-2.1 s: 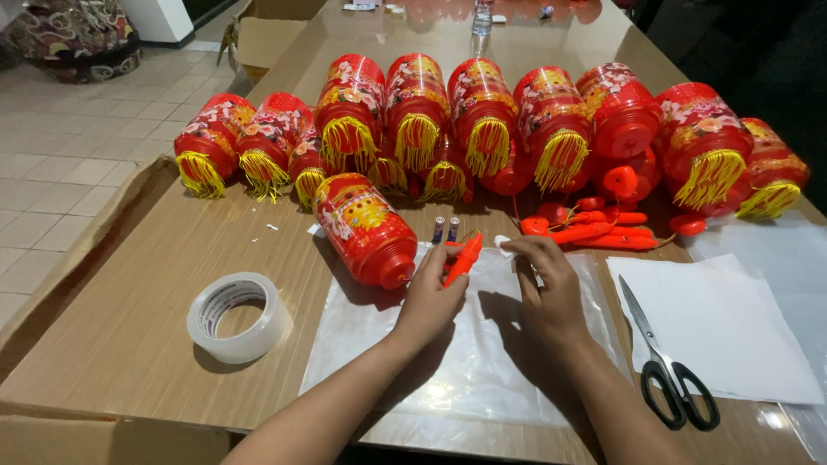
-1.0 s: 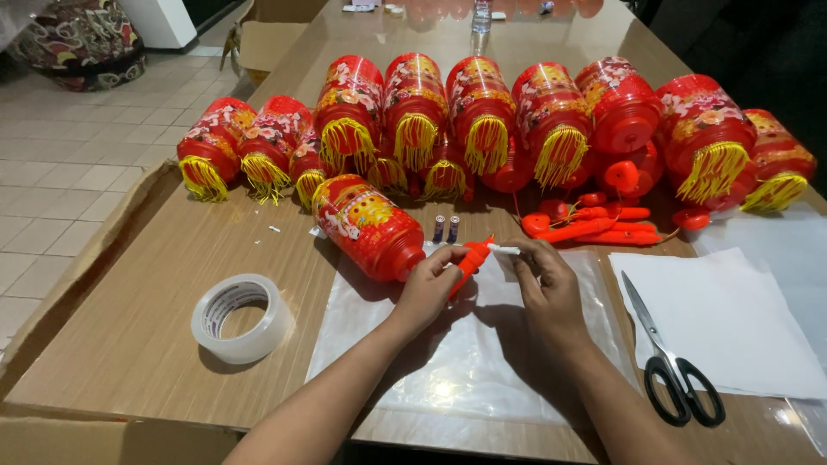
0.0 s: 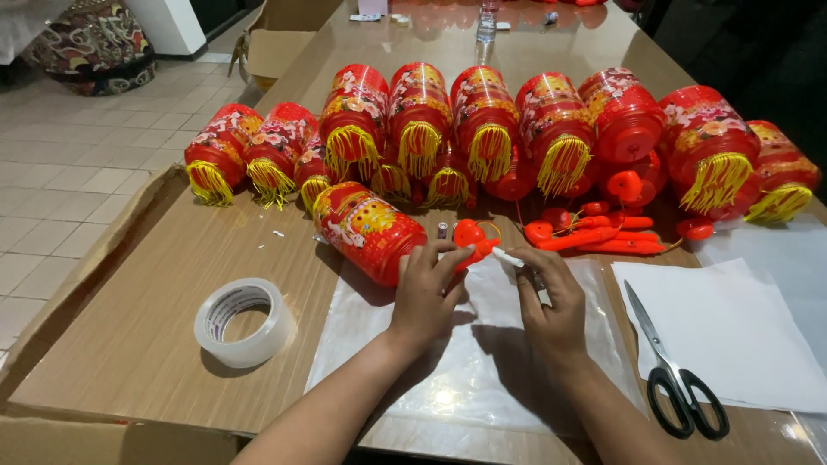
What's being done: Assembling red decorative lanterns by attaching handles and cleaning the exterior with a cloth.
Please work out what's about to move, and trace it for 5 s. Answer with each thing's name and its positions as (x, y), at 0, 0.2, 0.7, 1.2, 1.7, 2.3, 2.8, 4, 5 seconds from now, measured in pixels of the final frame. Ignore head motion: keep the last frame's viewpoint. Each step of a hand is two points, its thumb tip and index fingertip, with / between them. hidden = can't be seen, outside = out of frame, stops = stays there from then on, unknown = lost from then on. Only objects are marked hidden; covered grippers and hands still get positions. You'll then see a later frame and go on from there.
red plastic lantern handle: (459, 260) (457, 260) (450, 263) (450, 261) (455, 264) (467, 298) (460, 301) (492, 317) (476, 385)
small white cloth: (509, 258) (508, 257) (508, 257) (513, 255) (509, 259) (497, 265) (488, 270) (561, 250) (464, 308)
left hand: (463, 275)/(472, 250) (461, 275)/(477, 254) (463, 274)/(480, 262) (443, 262)/(478, 268) (462, 272)/(477, 262) (471, 275)/(479, 274) (479, 277)/(481, 267) (498, 330)/(496, 303) (453, 327)/(465, 267)
right hand: (522, 268)/(510, 253) (522, 267)/(509, 252) (519, 267)/(507, 252) (524, 264)/(514, 249) (521, 269)/(511, 252) (507, 274)/(495, 259) (497, 278)/(488, 264) (556, 254)/(554, 236) (473, 314)/(459, 300)

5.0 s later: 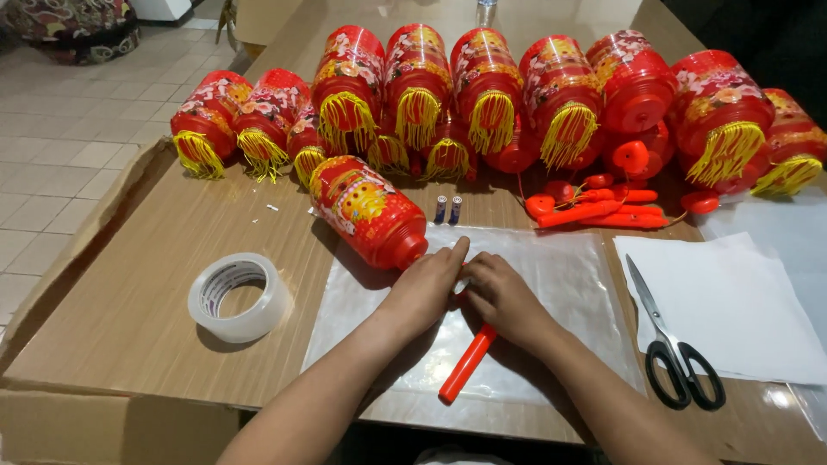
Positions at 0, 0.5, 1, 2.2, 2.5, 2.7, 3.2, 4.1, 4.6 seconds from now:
small white cloth: (461, 284) hidden hidden (469, 271) (471, 267) (475, 280) (484, 268) (502, 260) (503, 247)
left hand: (450, 303)/(463, 242) (450, 298)/(460, 238) (448, 295)/(458, 237) (453, 298)/(463, 240) (454, 298)/(463, 239) (452, 298)/(463, 239) (454, 297)/(462, 240) (452, 302)/(465, 266) (458, 294)/(464, 262)
right hand: (471, 290)/(457, 276) (483, 283)/(463, 266) (470, 294)/(454, 280) (480, 286)/(466, 269) (479, 279)/(468, 266) (480, 293)/(473, 281) (482, 280)/(475, 267) (505, 271)/(495, 258) (504, 260)/(495, 243)

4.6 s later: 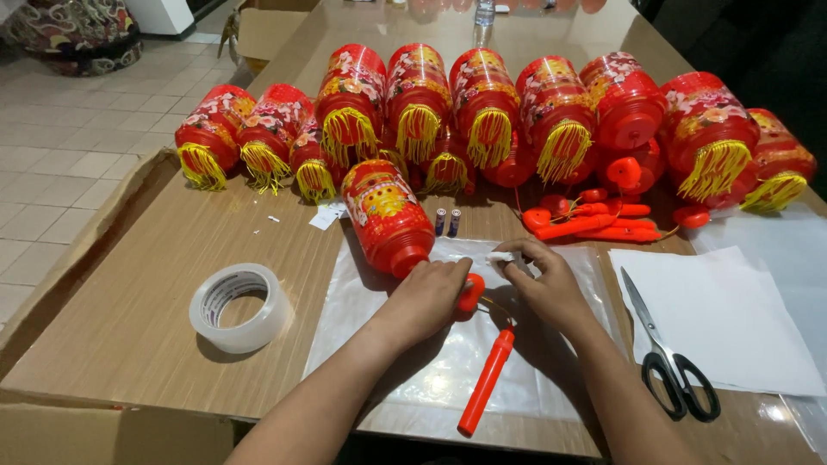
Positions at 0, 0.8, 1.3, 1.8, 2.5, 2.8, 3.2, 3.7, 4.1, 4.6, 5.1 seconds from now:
red lantern with yellow tassel: (386, 217) (386, 217) (386, 217) (386, 217) (386, 217) (384, 218) (385, 255) (369, 207) (421, 225) (441, 240) (449, 244)
small white cloth: (503, 257) (455, 299) (451, 295) (455, 306) (503, 265) (499, 266) (501, 264) (502, 255) (459, 278) (449, 262) (452, 278)
left hand: (459, 303)/(464, 272) (445, 325)/(449, 279) (452, 329)/(450, 281) (452, 329)/(463, 256) (454, 248)/(438, 214) (414, 222)/(381, 195) (394, 216)/(341, 211) (348, 182)/(349, 179) (382, 205)/(420, 200) (418, 221)/(422, 220) (434, 228)/(432, 218)
right hand: (504, 270)/(495, 253) (461, 312)/(448, 299) (459, 303)/(447, 291) (466, 312)/(451, 302) (509, 276)/(496, 258) (506, 277)/(493, 259) (508, 276)/(496, 258) (510, 268)/(500, 250) (477, 297)/(468, 275) (467, 290)/(451, 257) (478, 289)/(458, 273)

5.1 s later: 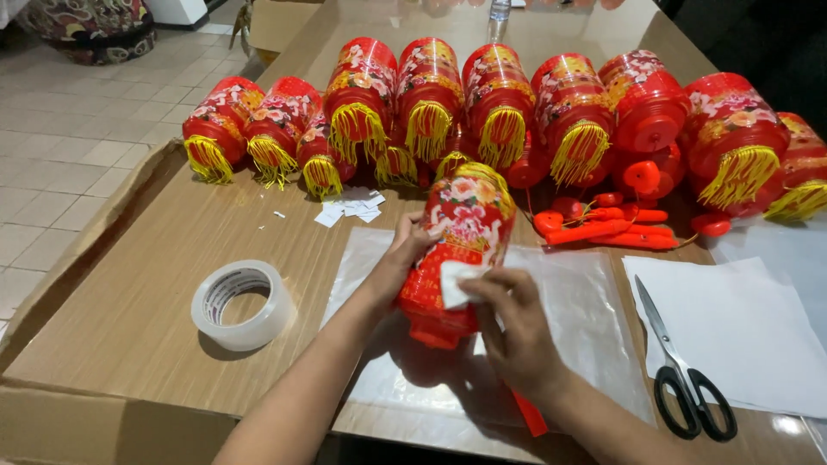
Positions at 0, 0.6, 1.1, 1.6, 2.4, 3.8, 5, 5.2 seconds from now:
red lantern with yellow tassel: (457, 252) (453, 244) (462, 270) (457, 268) (463, 276) (451, 257) (458, 258) (463, 276)
small white cloth: (459, 283) (445, 312) (482, 282) (522, 247) (512, 256) (467, 319) (447, 328) (498, 273)
left hand: (441, 231)/(440, 219) (414, 219)/(454, 231) (427, 228)/(467, 242) (421, 220)/(464, 242) (429, 227)/(469, 254) (414, 214)/(467, 245) (424, 231)/(456, 242) (428, 239)/(462, 254)
right hand: (486, 295)/(466, 278) (472, 327)/(459, 310) (500, 303)/(493, 284) (532, 267)/(526, 259) (519, 290)/(517, 272) (485, 337)/(475, 321) (469, 348)/(448, 331) (505, 303)/(508, 281)

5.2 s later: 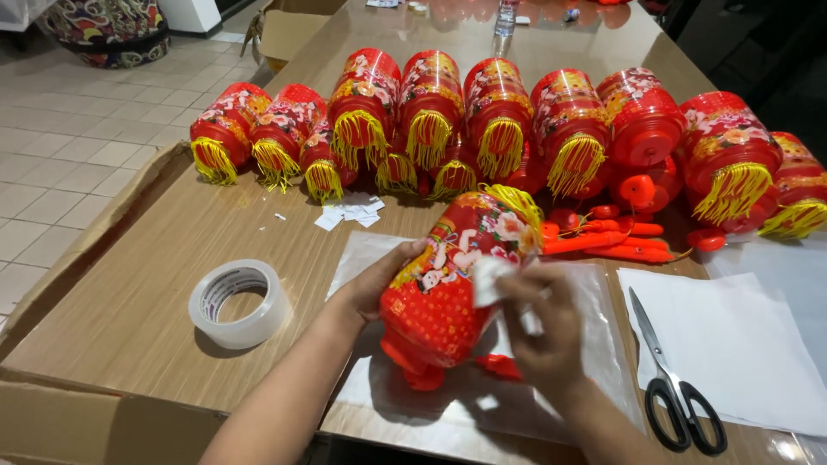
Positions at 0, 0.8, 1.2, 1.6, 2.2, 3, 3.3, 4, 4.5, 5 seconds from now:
red lantern with yellow tassel: (457, 282) (479, 286) (437, 261) (456, 290) (449, 278) (464, 282) (456, 282) (457, 280) (427, 247) (452, 282)
small white cloth: (491, 279) (530, 252) (446, 326) (506, 273) (494, 285) (538, 259) (520, 265) (535, 251) (466, 312) (533, 263)
left hand: (423, 244)/(458, 261) (435, 251)/(470, 259) (406, 221)/(445, 236) (433, 242)/(463, 265) (421, 231)/(449, 252) (433, 228)/(466, 253) (414, 228)/(472, 254) (428, 239)/(471, 260) (412, 239)/(459, 248) (415, 234)/(451, 248)
right hand: (497, 309)/(500, 287) (534, 280)/(536, 264) (472, 349)/(456, 329) (519, 297)/(511, 278) (504, 308)/(501, 285) (540, 276)/(537, 261) (527, 284)/(524, 269) (538, 274)/(539, 259) (476, 327)/(472, 314) (533, 281)/(539, 270)

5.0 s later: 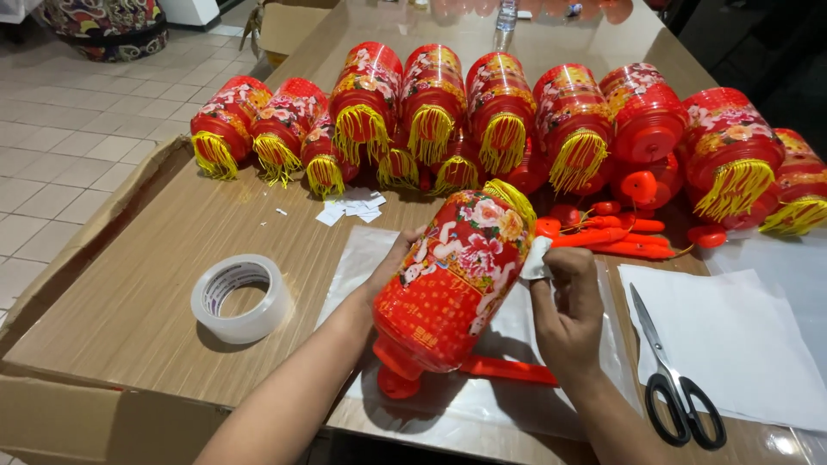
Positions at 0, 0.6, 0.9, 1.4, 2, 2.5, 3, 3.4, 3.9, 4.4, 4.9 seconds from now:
red lantern with yellow tassel: (454, 278) (441, 267) (443, 282) (423, 246) (473, 302) (462, 269) (463, 242) (470, 243) (458, 277) (461, 269) (488, 285)
small white cloth: (536, 258) (453, 314) (481, 292) (463, 313) (577, 233) (512, 279) (557, 250) (504, 272) (517, 263) (523, 290) (575, 254)
left hand: (417, 229)/(453, 243) (428, 241)/(465, 261) (420, 230)/(463, 257) (422, 246)/(468, 250) (456, 305)/(473, 234) (481, 305)/(459, 207) (472, 288)/(429, 195) (477, 299)/(440, 204) (489, 336)/(504, 266) (489, 327)/(496, 257) (503, 347)/(507, 282)
right hand: (535, 277)/(541, 266) (474, 338)/(461, 319) (499, 311)/(490, 293) (476, 328)/(467, 320) (583, 248)/(593, 236) (532, 288)/(523, 272) (559, 257)/(560, 247) (503, 290)/(512, 275) (526, 280)/(527, 262) (538, 308)/(528, 285) (583, 267)/(577, 251)

